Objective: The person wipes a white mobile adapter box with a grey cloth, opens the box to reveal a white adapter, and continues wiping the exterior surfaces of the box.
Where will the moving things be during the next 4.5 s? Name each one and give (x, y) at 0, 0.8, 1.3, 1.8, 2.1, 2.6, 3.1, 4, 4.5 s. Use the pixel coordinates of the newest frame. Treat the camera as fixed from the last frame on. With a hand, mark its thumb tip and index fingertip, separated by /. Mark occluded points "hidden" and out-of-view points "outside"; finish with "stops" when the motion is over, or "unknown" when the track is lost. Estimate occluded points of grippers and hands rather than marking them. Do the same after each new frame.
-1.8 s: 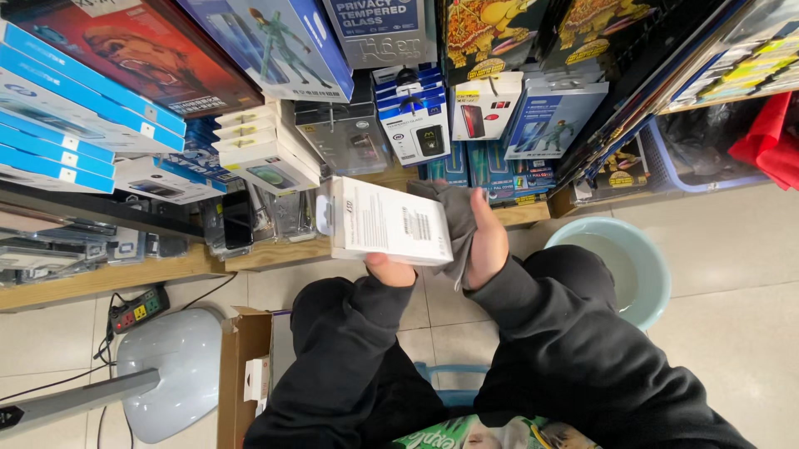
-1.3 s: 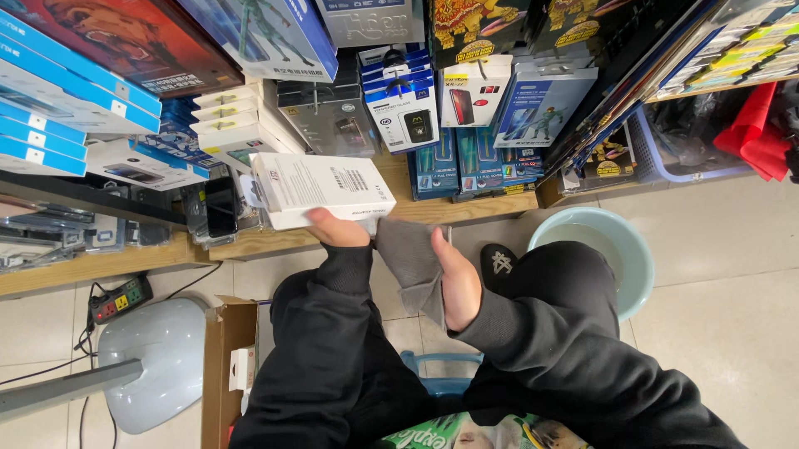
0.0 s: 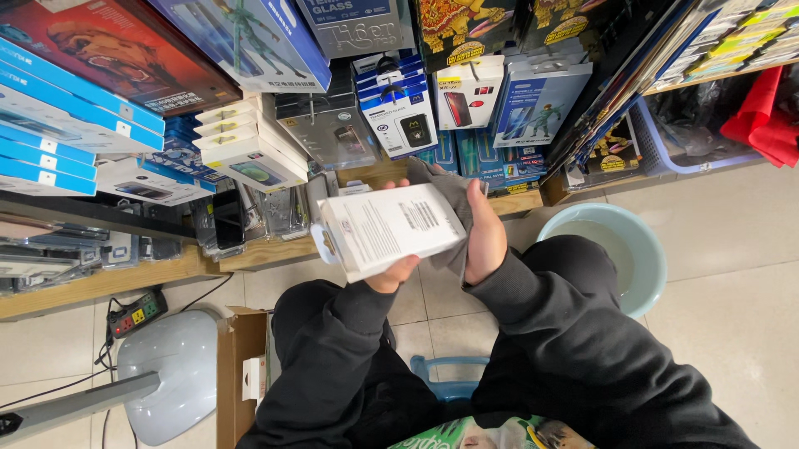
white adapter box: (391, 229) (332, 202) (328, 206) (375, 208) (400, 254) (334, 224) (349, 224) (363, 225) (416, 227)
grey cloth: (449, 210) (437, 209) (430, 224) (391, 245) (415, 212) (452, 199) (397, 126) (391, 104) (391, 104)
left hand: (421, 252)/(354, 215) (289, 197)/(319, 177) (276, 206)/(316, 165) (337, 215)/(367, 184) (386, 233)/(418, 214) (317, 229)/(328, 170) (362, 246)/(328, 182) (353, 243)/(351, 178) (418, 236)/(403, 197)
right hand: (474, 182)/(432, 170) (436, 238)/(404, 187) (443, 217)/(435, 192) (378, 309)/(352, 258) (401, 264)/(384, 214) (487, 166)/(472, 168) (439, 88)/(416, 88) (435, 112)/(453, 101) (423, 203)/(423, 175)

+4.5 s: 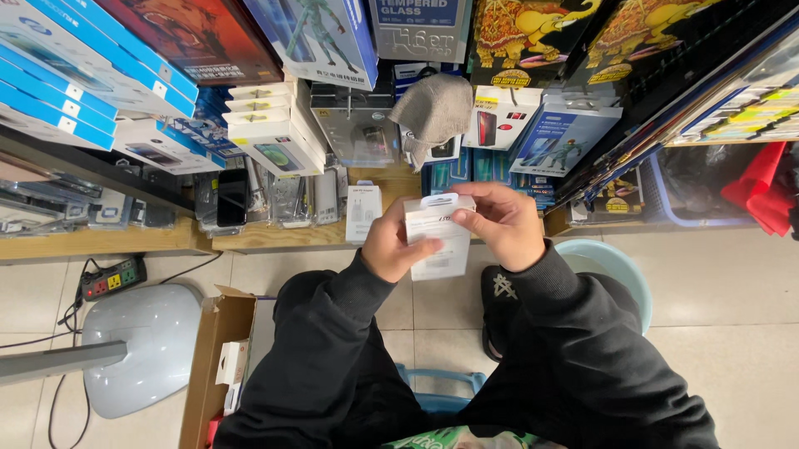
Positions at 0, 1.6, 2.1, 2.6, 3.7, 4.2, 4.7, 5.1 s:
white adapter box: (438, 237) (404, 216) (408, 216) (408, 214) (409, 221) (411, 229) (411, 253) (411, 231)
left hand: (438, 246)/(427, 205) (410, 226)/(371, 193) (407, 225)/(367, 189) (410, 226)/(372, 188) (409, 227)/(380, 196) (402, 221)/(388, 217) (410, 229)/(399, 216) (409, 232)/(409, 229)

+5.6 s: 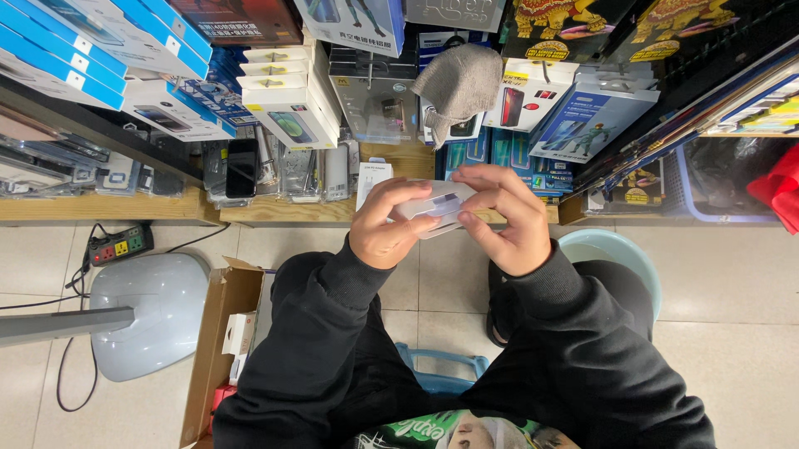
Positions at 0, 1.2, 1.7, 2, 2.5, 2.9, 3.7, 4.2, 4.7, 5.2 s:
white adapter box: (433, 212) (433, 207) (418, 199) (419, 199) (412, 192) (422, 200) (419, 206) (417, 212) (409, 214) (416, 216)
pale lavender plastic tray: hidden hidden (479, 173) (489, 174) (509, 188) (495, 227) (488, 229) (462, 246) stops
white two-pin power adapter: hidden hidden (483, 171) (487, 174) (526, 173) (500, 216) (492, 220) (461, 237) (459, 247) (459, 241)
left hand: (439, 212)/(438, 218) (425, 230)/(435, 170) (411, 227)/(409, 164) (411, 228)/(410, 166) (419, 229)/(402, 161) (430, 241)/(410, 173) (439, 223)/(403, 161) (442, 225)/(422, 159) (413, 196)/(401, 161) (428, 212)/(405, 159)
right hand: (459, 209)/(462, 209) (465, 204)/(460, 206) (523, 152)/(513, 160) (507, 154)/(518, 160) (545, 141)/(541, 147) (512, 177)/(502, 179) (504, 187)/(485, 185) (461, 207)/(450, 206) (457, 217)/(447, 222) (455, 205)/(449, 212)

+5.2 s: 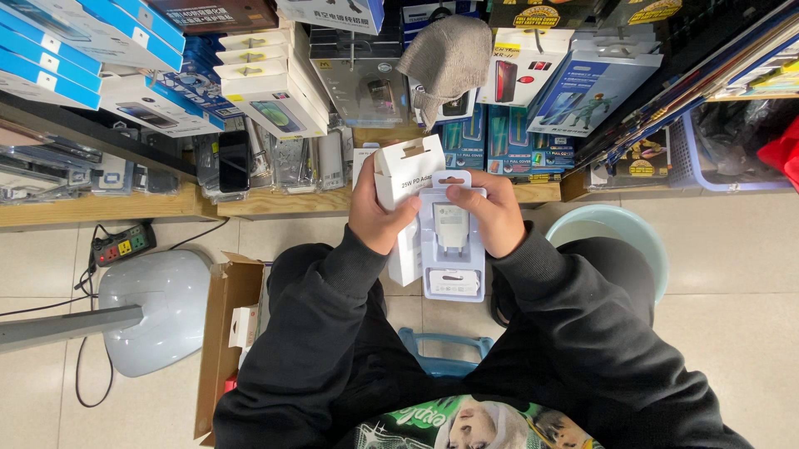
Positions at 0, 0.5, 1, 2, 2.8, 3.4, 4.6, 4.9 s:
white adapter box: (407, 203) (406, 205) (410, 209) (430, 241) (424, 239) stops
pale lavender plastic tray: (452, 237) (470, 230) (476, 215) (441, 190) (436, 188) stops
white two-pin power adapter: (451, 227) (470, 216) (479, 199) (442, 171) (450, 189) (467, 194) (523, 189) (520, 193)
left hand: (418, 199)/(392, 144) (384, 172)/(357, 123) (388, 165)/(398, 178) (427, 192)/(431, 182) (423, 188)/(421, 195) (418, 185)/(417, 185) stops
right hand: (444, 191)/(440, 197) (476, 169)/(465, 178) (485, 156)/(483, 167) (450, 174)/(454, 140) (445, 199)/(458, 169) (459, 198)/(481, 174) (551, 146)/(511, 158) (540, 148)/(502, 152)

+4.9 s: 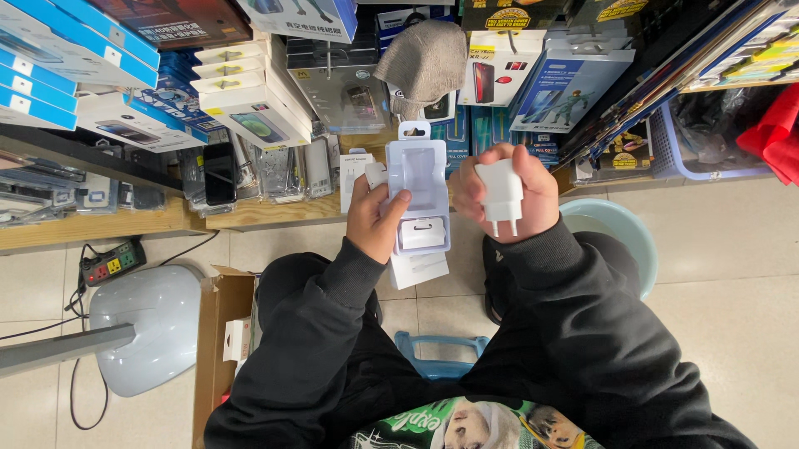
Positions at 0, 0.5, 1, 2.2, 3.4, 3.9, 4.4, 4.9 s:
white adapter box: (409, 239) (424, 251) (420, 251) (414, 248) stops
pale lavender plastic tray: (418, 190) (440, 208) (432, 203) (427, 200) (420, 191) stops
white two-pin power adapter: (501, 193) (450, 183) (435, 186) (430, 182) (430, 183) (452, 182) (479, 141) (481, 179)
left hand: (406, 192)/(403, 189) (430, 203)/(428, 208) (418, 196)/(420, 203) (418, 198)/(415, 204) (404, 193)/(404, 201) (412, 197)/(411, 201) (414, 195)/(412, 201) (409, 191)/(408, 201)
right hand: (517, 148)/(480, 153) (440, 170)/(455, 150) (443, 167)/(436, 157) (429, 196)/(424, 159) (438, 192)/(449, 168) (468, 185)/(482, 145) (490, 153)/(495, 104) (476, 211)/(501, 169)

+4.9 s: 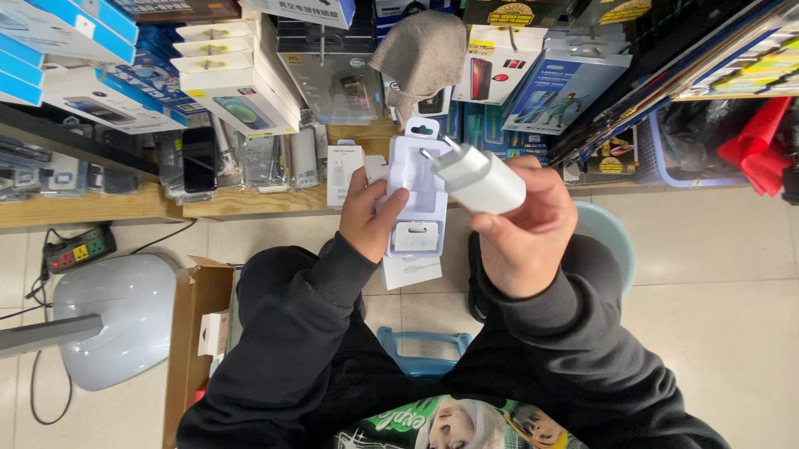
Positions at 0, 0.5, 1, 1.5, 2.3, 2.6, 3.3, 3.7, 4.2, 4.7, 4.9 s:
white adapter box: (404, 242) (408, 244) (403, 243) (396, 246) (400, 248) (394, 246) (394, 240) (377, 227) stops
pale lavender plastic tray: (417, 188) (420, 191) (415, 191) (409, 192) (410, 196) (404, 194) (394, 181) (363, 166) stops
white two-pin power adapter: (481, 180) (534, 198) (524, 182) (435, 176) (412, 185) (412, 183) (391, 162) (355, 148) stops
left hand: (403, 188)/(401, 198) (405, 192)/(402, 196) (399, 192)/(400, 198) (391, 193)/(393, 197) (392, 192)/(393, 207) (391, 191)/(388, 204) (373, 182)/(380, 191) (346, 173)/(356, 180) (353, 173)/(360, 181) (361, 175)/(357, 165) (361, 176)/(355, 166)
right hand: (475, 212)/(501, 170) (524, 244)/(552, 216) (501, 236)/(534, 189) (462, 180)/(457, 151) (420, 169)/(417, 153) (420, 204)/(406, 172) (408, 187)/(410, 177) (386, 218)/(395, 196) (376, 240)/(402, 197) (371, 240)/(403, 184) (381, 228)/(407, 187)

